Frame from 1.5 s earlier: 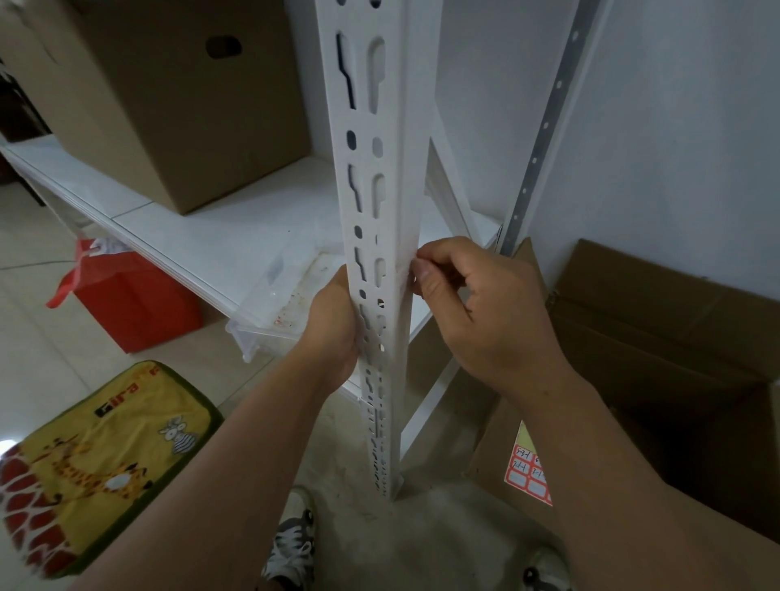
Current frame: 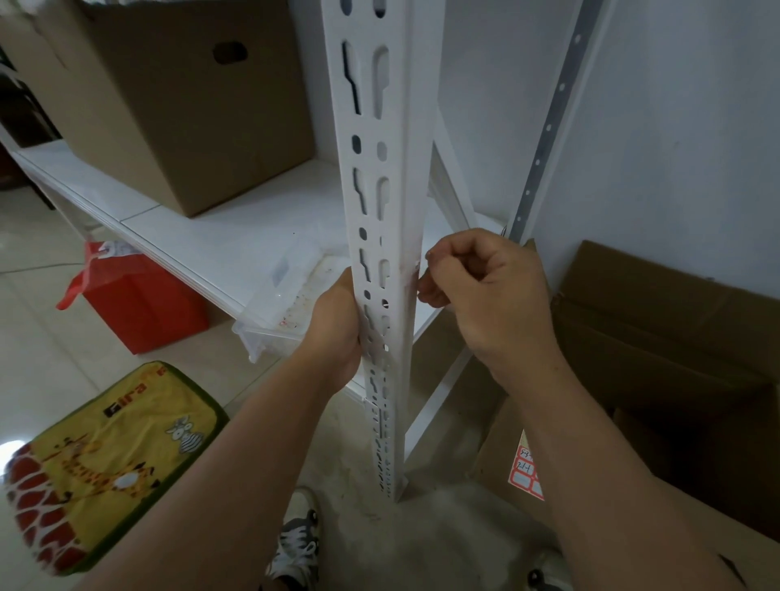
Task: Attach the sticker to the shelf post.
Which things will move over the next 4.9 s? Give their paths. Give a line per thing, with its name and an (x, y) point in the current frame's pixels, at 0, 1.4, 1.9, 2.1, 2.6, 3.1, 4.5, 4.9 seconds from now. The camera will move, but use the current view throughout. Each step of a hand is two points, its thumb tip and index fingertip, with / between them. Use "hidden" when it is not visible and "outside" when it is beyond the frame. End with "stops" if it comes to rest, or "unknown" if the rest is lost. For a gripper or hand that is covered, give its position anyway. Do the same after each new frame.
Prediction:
left hand: (358, 273)/(390, 284) (358, 266)/(396, 284) (364, 268)/(395, 287) (370, 268)/(390, 294) (359, 264)/(395, 281) (362, 272)/(391, 287) (405, 277)/(426, 281) (403, 275)/(420, 294)
right hand: (433, 253)/(423, 258) (420, 257)/(414, 264) (425, 258)/(414, 267) (430, 262)/(412, 262) (421, 253)/(415, 260) (421, 255)/(414, 263) (429, 289)/(418, 301) (412, 304)/(416, 325)

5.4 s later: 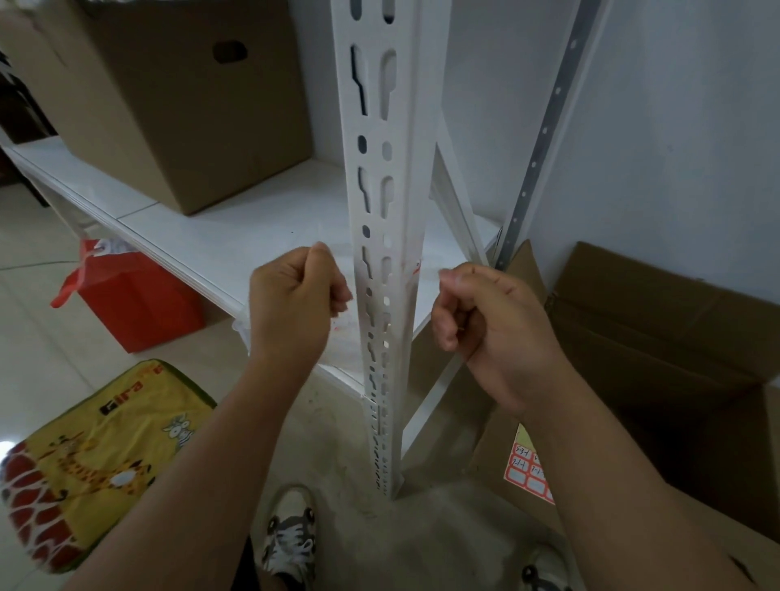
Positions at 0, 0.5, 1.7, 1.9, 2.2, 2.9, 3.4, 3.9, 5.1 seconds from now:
left hand: (315, 248)/(350, 283) (332, 275)/(333, 300) (358, 244)/(396, 260) (356, 244)/(405, 272) (352, 238)/(411, 274) (349, 242)/(402, 267) (354, 238)/(412, 267) (355, 239)/(402, 264) (346, 242)/(398, 267)
right hand: (435, 277)/(440, 309) (420, 266)/(419, 252) (426, 266)/(420, 267) (425, 268)/(420, 270) (424, 273)/(416, 271) (425, 269)/(415, 262) (417, 271)/(412, 270) (418, 275)/(410, 278) (433, 272)/(426, 281)

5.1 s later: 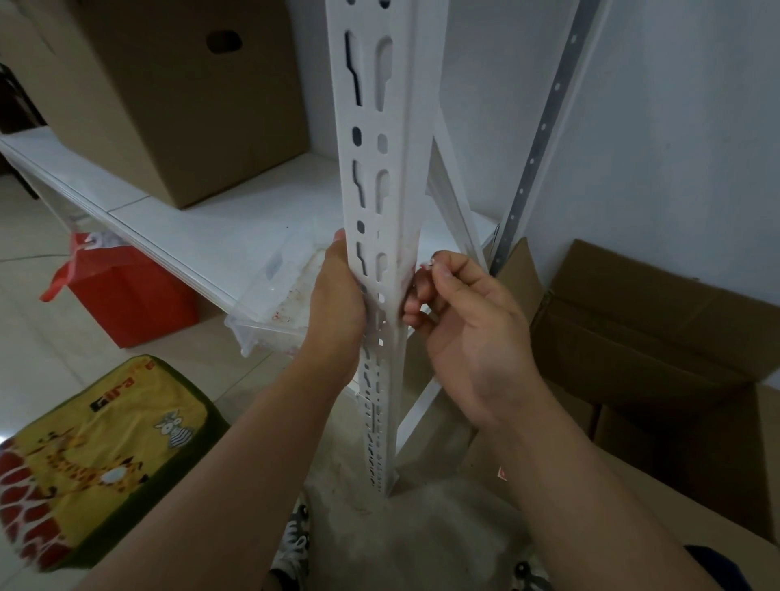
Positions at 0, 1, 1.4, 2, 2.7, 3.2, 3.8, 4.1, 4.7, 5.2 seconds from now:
small red-and-white sticker: (428, 263) (415, 265) (410, 259) hidden hidden hidden hidden hidden hidden hidden
thin small stick: hidden (427, 337) (436, 320) (450, 317) (462, 319) (453, 320) hidden hidden hidden hidden
left hand: (340, 238)/(393, 264) (407, 267)/(403, 255) (398, 264)/(395, 247) (387, 260)/(384, 260) (352, 243)/(339, 287) (329, 245)/(338, 306) (282, 227)/(312, 272) (308, 224)/(317, 295) (345, 282)/(345, 284) (340, 239)/(389, 256)
right hand: (429, 269)/(421, 278) (448, 280)/(406, 281) (449, 281)/(396, 266) (463, 277)/(418, 267) (465, 278)/(433, 279) (446, 277)/(421, 281) (442, 284)/(422, 281) (437, 285)/(416, 284) (434, 285)/(419, 283) (423, 271)/(419, 255)

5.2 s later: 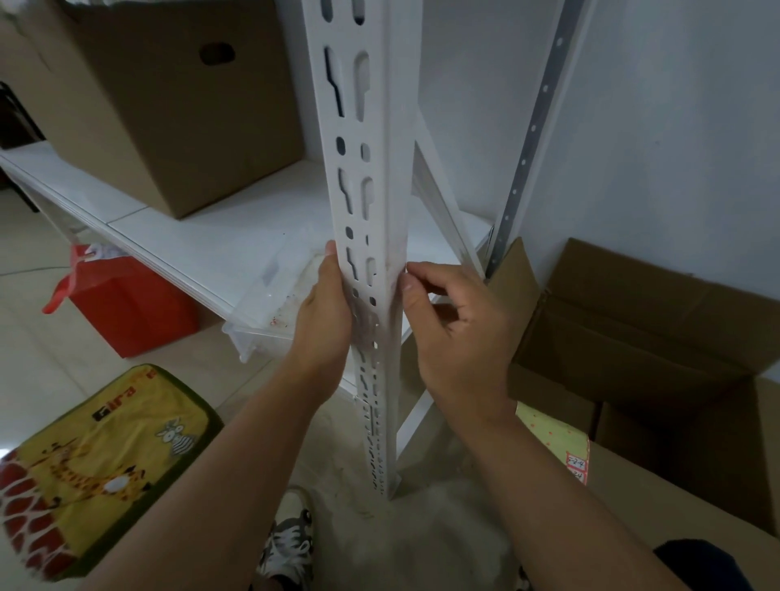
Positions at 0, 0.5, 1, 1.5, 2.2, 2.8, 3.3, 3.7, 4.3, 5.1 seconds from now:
thin small stick: hidden hidden hidden hidden hidden hidden (440, 324) (435, 325) (440, 313) (446, 298)
left hand: (331, 245)/(380, 261) (337, 248)/(389, 262) (333, 248)/(383, 256) (338, 251)/(390, 267) (335, 251)/(392, 259) (327, 252)/(337, 246) (408, 287)/(401, 276) (381, 269)/(389, 292) (331, 270)/(307, 251) (348, 255)/(374, 274)
right hand: (412, 274)/(408, 259) (410, 267)/(401, 257) (412, 274)/(400, 268) (408, 267)/(400, 260) (410, 265)/(399, 255) (434, 278)/(425, 280) (437, 276)/(418, 301) (439, 289)/(410, 307) (410, 268)/(404, 256) (406, 269)/(401, 272)

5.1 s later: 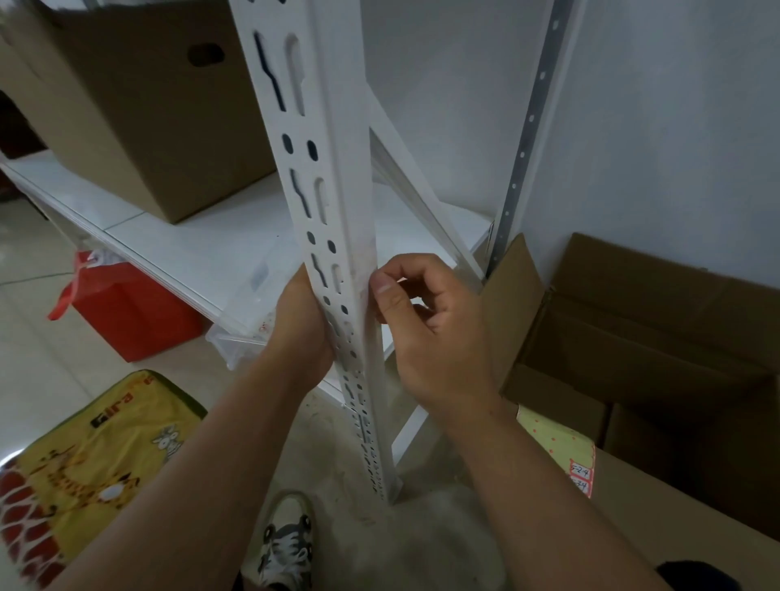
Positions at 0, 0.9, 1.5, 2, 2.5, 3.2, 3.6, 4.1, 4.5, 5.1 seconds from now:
left hand: (326, 259)/(356, 278) (330, 259)/(376, 289) (328, 260)/(368, 285) (328, 258)/(372, 286) (326, 260)/(366, 280) (325, 259)/(361, 274) (296, 269)/(329, 275) (293, 266)/(324, 291) (298, 267)/(347, 264) (337, 286)/(319, 260)
right hand: (378, 275)/(372, 278) (377, 268)/(365, 271) (381, 269)/(365, 269) (378, 271)/(366, 272) (381, 272)/(366, 272) (386, 266)/(370, 262) (411, 286)/(384, 300) (380, 276)/(366, 272) (384, 265)/(367, 276) (415, 286)/(395, 288)

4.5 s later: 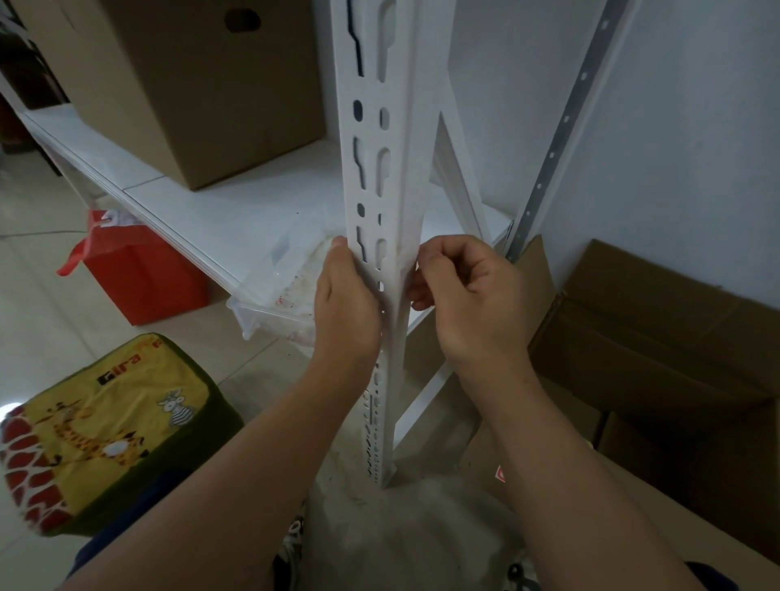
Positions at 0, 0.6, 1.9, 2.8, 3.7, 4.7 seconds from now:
left hand: (336, 240)/(383, 242) (383, 260)/(367, 232) (427, 286)/(439, 311) (329, 216)/(385, 232) (366, 225)/(399, 234) (407, 230)/(320, 159)
right hand: (425, 246)/(410, 255) (452, 270)/(435, 269) (467, 283)/(462, 321) (415, 270)/(405, 251) (409, 272)/(400, 284) (429, 271)/(395, 283)

